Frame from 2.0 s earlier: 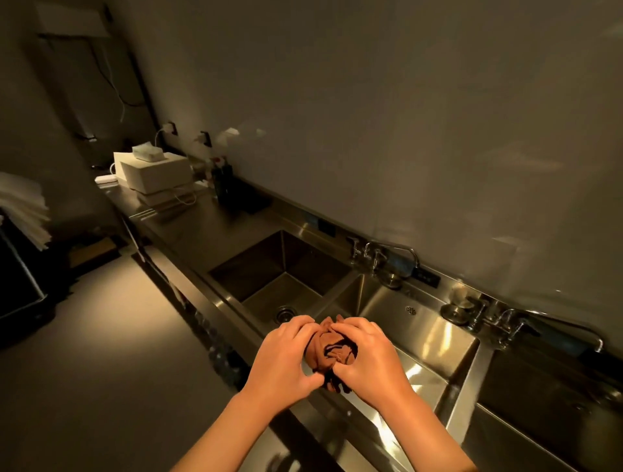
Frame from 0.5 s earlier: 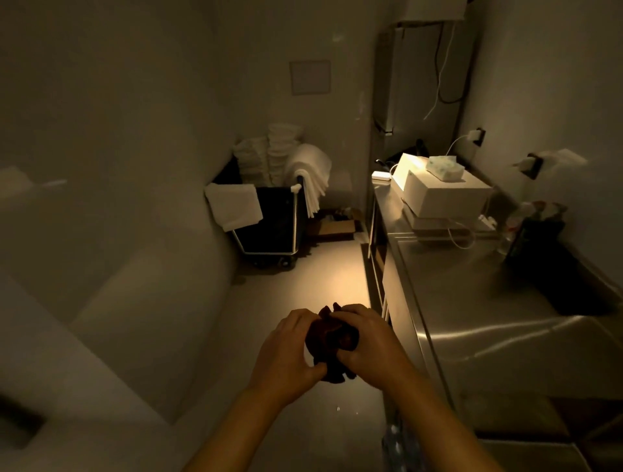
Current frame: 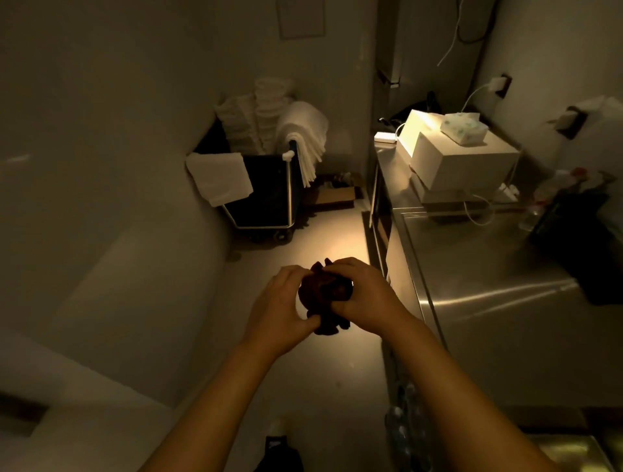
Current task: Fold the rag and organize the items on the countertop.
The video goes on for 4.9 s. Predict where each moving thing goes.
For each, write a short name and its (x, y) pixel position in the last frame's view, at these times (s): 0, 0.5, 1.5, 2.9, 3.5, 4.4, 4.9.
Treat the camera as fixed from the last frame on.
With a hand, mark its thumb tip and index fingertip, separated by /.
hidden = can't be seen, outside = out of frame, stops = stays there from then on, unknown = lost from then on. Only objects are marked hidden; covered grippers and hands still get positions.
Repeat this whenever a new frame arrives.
dark reddish-brown rag: (325, 295) (368, 224) (549, 292) (522, 287) (523, 273) (523, 272) (548, 271)
left hand: (327, 313)/(316, 278) (362, 243)/(369, 208) (540, 297)/(569, 276) (550, 270)/(565, 267) (536, 253)/(542, 249) (552, 250)/(561, 246) (552, 234)/(570, 236)
right hand: (325, 303)/(323, 268) (361, 232)/(376, 202) (541, 292)/(571, 276) (526, 329)/(533, 323) (574, 310)/(583, 306) (536, 299)/(549, 304) (607, 306)/(616, 300)

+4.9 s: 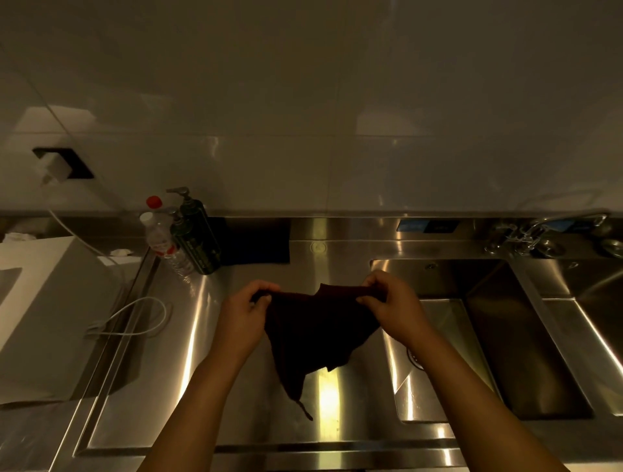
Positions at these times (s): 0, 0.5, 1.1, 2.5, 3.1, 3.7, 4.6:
dark reddish-brown rag: (315, 328) (317, 314) (318, 362) (323, 264) (316, 340) (317, 355) (320, 355)
left hand: (265, 297)/(282, 288) (268, 304)/(285, 298) (273, 346)/(282, 343) (278, 227)/(278, 222) (279, 395)/(280, 389) (292, 336)/(295, 317) (297, 400)/(297, 384)
right hand: (359, 299)/(361, 293) (363, 306)/(361, 298) (368, 360)/(360, 355) (368, 221)/(368, 218) (360, 402)/(357, 392) (340, 331)/(337, 304) (346, 395)/(332, 366)

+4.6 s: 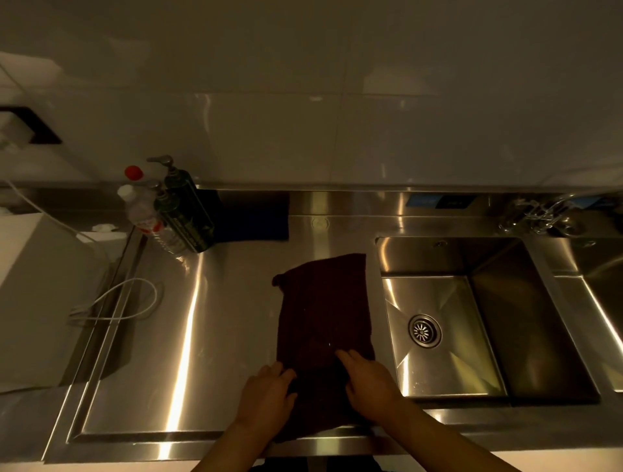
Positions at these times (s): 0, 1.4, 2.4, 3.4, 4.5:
dark reddish-brown rag: (322, 341) (320, 340) (314, 332) (318, 339) (315, 327)
left hand: (297, 388)/(298, 370) (288, 275)/(285, 271) (270, 265)/(269, 256) (304, 311)/(290, 263) (290, 368)/(286, 325)
right hand: (349, 382)/(335, 352) (357, 257)/(355, 254) (348, 277)/(346, 260) (341, 298)/(350, 260) (345, 362)/(346, 320)

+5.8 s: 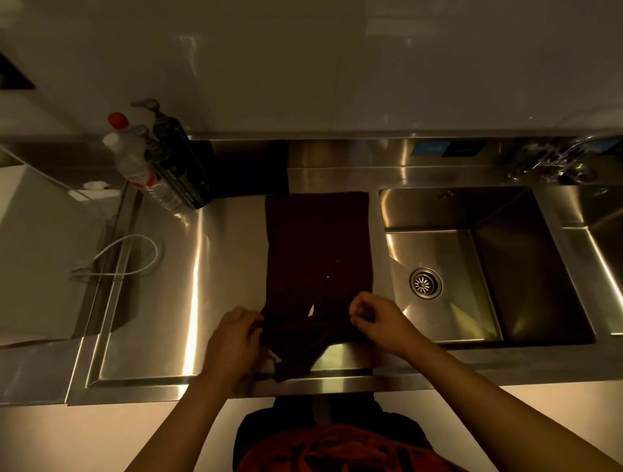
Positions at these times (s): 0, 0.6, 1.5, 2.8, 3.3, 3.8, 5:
dark reddish-brown rag: (317, 274) (316, 265) (318, 263) (317, 251) stops
left hand: (259, 329)/(263, 317) (328, 348)/(316, 324) (273, 278)/(273, 277) (265, 189)/(265, 195) (268, 207)/(262, 198) (264, 292)/(258, 284) (258, 302)/(258, 299)
right hand: (356, 321)/(352, 316) (348, 293)/(343, 286) (370, 281)/(358, 269) (365, 191)/(366, 189) (366, 211)/(371, 197) (358, 289)/(369, 285) (373, 300)/(381, 297)

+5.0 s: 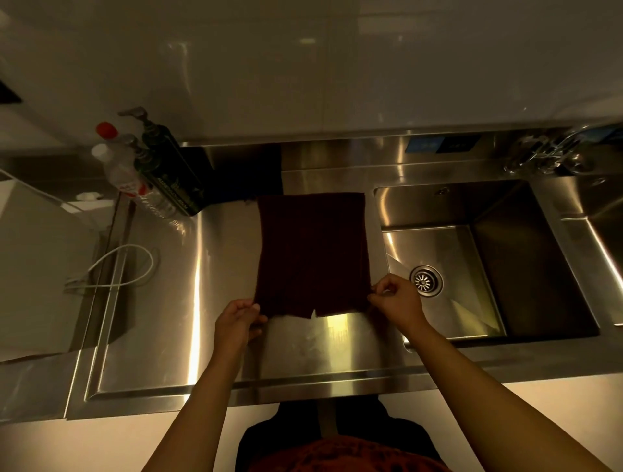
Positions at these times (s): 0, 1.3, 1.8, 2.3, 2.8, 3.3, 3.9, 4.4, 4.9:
dark reddish-brown rag: (313, 255) (319, 272) stops
left hand: (255, 307)/(255, 305) (264, 344)/(273, 334) (266, 340)/(275, 330) (334, 336)/(335, 321) (329, 338)/(330, 339) (328, 337)/(328, 340) (323, 338)/(330, 333) (311, 342)/(312, 341) (312, 348)/(322, 334)
right hand: (371, 301)/(379, 298) (391, 325)/(391, 323) (387, 306)/(387, 310) (371, 266)/(375, 270) (379, 267)/(380, 272) (357, 273)/(353, 246) (360, 281)/(355, 254) (333, 346)/(331, 337) (338, 355)/(323, 325)

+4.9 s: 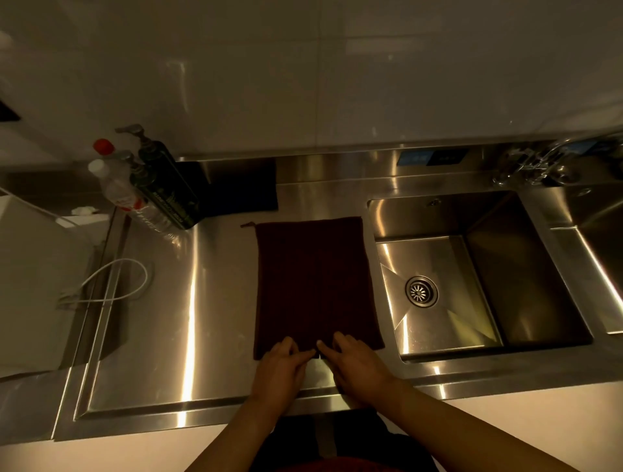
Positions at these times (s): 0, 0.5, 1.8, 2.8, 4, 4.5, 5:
dark reddish-brown rag: (314, 285) (314, 288) (316, 299) (312, 270) (310, 259) (311, 259) (312, 279)
left hand: (308, 361)/(317, 347) (300, 328)/(301, 295) (266, 386)/(269, 381) (269, 283)/(272, 280) (272, 253)/(275, 243) (275, 300)/(282, 290) (279, 334)/(291, 320)
right hand: (334, 368)/(318, 338) (327, 321)/(319, 282) (376, 377)/(373, 370) (355, 269)/(352, 265) (345, 253)/(341, 242) (341, 285)/(339, 277) (360, 312)/(357, 303)

